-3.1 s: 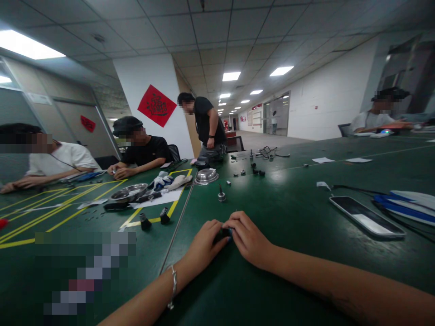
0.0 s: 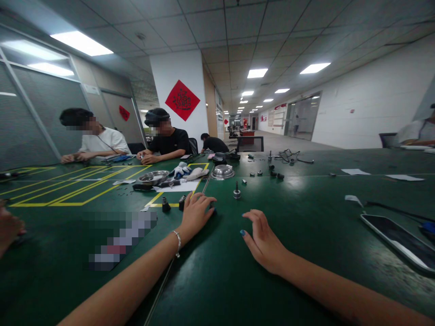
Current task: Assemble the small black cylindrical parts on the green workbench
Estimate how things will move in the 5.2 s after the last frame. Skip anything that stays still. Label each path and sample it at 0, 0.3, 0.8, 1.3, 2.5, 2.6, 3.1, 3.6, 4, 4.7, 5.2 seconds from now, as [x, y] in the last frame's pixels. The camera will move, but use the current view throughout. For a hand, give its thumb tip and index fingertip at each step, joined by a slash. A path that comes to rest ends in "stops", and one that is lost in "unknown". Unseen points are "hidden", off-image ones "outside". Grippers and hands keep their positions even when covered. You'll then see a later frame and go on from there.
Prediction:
small black cylindrical part: [210, 208] [195, 200] stops
small black cylindrical part: [182, 204] [182, 203] [181, 202] [201, 209] [241, 231] [238, 232] [239, 228] [236, 226] [233, 231] stops
left hand: [212, 209]/[215, 202] [193, 199]/[193, 189] [186, 199]/[187, 200] [203, 207]/[204, 215] [238, 241]/[249, 222] [237, 241]/[246, 216] [239, 237]/[244, 218] [239, 227]/[241, 227] [243, 240]/[244, 232] [241, 236]/[242, 222] [241, 240]/[246, 230]
right hand: [246, 233]/[243, 217] [245, 234]/[240, 219] [245, 235]/[239, 220] [245, 236]/[238, 222] [244, 237]/[236, 229] [244, 237]/[239, 231] [247, 232]/[239, 226] [247, 228]/[239, 227] [253, 224]/[243, 217] [246, 235]/[235, 229] [242, 237]/[235, 230]

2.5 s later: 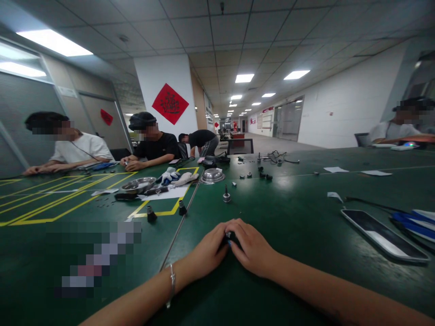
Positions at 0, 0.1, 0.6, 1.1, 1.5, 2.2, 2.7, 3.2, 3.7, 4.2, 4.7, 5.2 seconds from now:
small black cylindrical part: [230, 237] [227, 238] [227, 234] [225, 232] [222, 238] [222, 235] [223, 239] [224, 242] [227, 233] [203, 211] [168, 206] [173, 210]
left hand: [227, 247]/[238, 227] [227, 248]/[235, 220] [228, 243]/[233, 223] [228, 232]/[230, 233] [232, 246]/[233, 238] [230, 243]/[231, 227] [230, 247]/[235, 236] [231, 251]/[234, 239] [229, 241]/[234, 222] [206, 210]/[208, 208] [174, 207]/[172, 205] [165, 202]/[161, 194]
right hand: [233, 243]/[225, 235] [233, 243]/[228, 237] [236, 237]/[228, 232] [235, 234]/[227, 233] [242, 229]/[232, 223] [235, 241]/[223, 236] [232, 243]/[224, 236] [229, 245]/[227, 234] [232, 238]/[230, 221] [233, 239]/[228, 224] [233, 246]/[224, 240] [232, 249]/[223, 242]

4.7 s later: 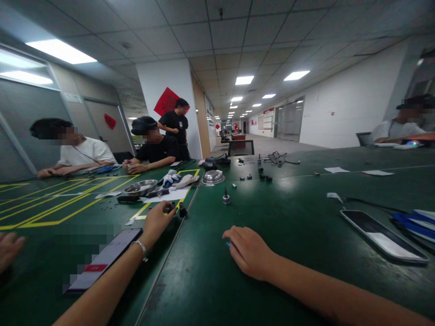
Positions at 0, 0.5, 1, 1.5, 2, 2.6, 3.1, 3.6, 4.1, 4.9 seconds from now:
small black cylindrical part: [153, 214] [154, 212] [154, 210] [160, 209] [192, 213] [222, 236] [222, 234] [224, 237] [222, 233] [221, 240]
left hand: [175, 209]/[173, 207] [166, 204]/[162, 197] [157, 215]/[156, 205] [162, 209]/[160, 203] [195, 215]/[198, 207] [216, 255]/[223, 213] [219, 245]/[229, 225] [222, 247]/[230, 227] [224, 235]/[224, 233] [228, 247]/[230, 242]
right hand: [231, 247]/[223, 242] [230, 250]/[222, 244] [231, 250]/[221, 244] [232, 251]/[222, 246] [232, 252]/[223, 248] [236, 241]/[227, 228] [234, 245]/[224, 232] [233, 243]/[227, 235] [232, 237]/[225, 226] [231, 240]/[223, 237]

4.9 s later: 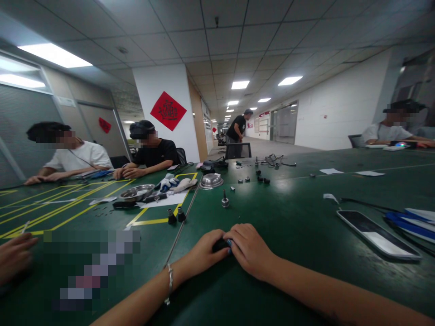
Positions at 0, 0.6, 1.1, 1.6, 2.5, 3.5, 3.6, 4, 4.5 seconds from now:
small black cylindrical part: [222, 244] [221, 244] [222, 243] [222, 244] [222, 242] [167, 223] stops
left hand: [229, 251]/[230, 246] [229, 251]/[229, 247] [229, 249]/[231, 245] [229, 250]/[231, 244] [227, 249]/[230, 222] [170, 225]/[166, 226] [167, 223]/[164, 222] [180, 218]/[177, 205] [186, 222]/[191, 220]
right hand: [232, 244]/[224, 241] [232, 244]/[225, 242] [232, 244]/[226, 231] [231, 247]/[221, 235] [232, 244]/[225, 223] [231, 249]/[222, 241] [231, 250]/[222, 241] [231, 251]/[222, 245] [230, 253]/[223, 250]

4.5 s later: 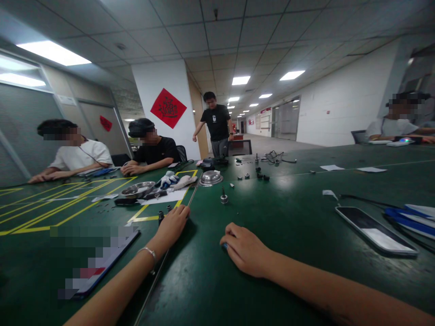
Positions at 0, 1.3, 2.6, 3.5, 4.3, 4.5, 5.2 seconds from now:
small black cylindrical part: [186, 214] [222, 237] [215, 238] stops
left hand: [185, 218]/[190, 217] [222, 249]/[228, 224] [221, 247]/[224, 226] [222, 247]/[226, 240] [223, 247]/[226, 240] [223, 248]/[226, 240] [221, 249]/[224, 243]
right hand: [227, 249]/[220, 245] [227, 245]/[220, 241] [230, 238]/[224, 237] [228, 240]/[223, 232] [227, 243]/[221, 234] stops

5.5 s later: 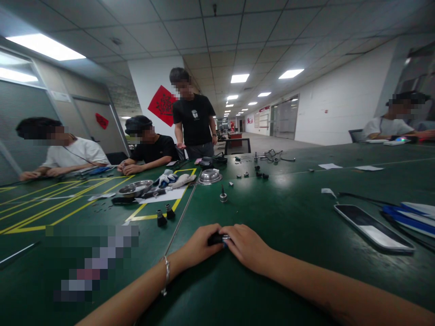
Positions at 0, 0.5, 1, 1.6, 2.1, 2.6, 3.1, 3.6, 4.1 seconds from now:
left hand: [221, 247]/[224, 241] [220, 246]/[224, 242] [220, 247]/[225, 242] [220, 245]/[224, 238] [223, 243]/[227, 238] [224, 243]/[226, 240] [224, 240]/[228, 239] [223, 245]/[228, 240] [223, 244]/[231, 233]

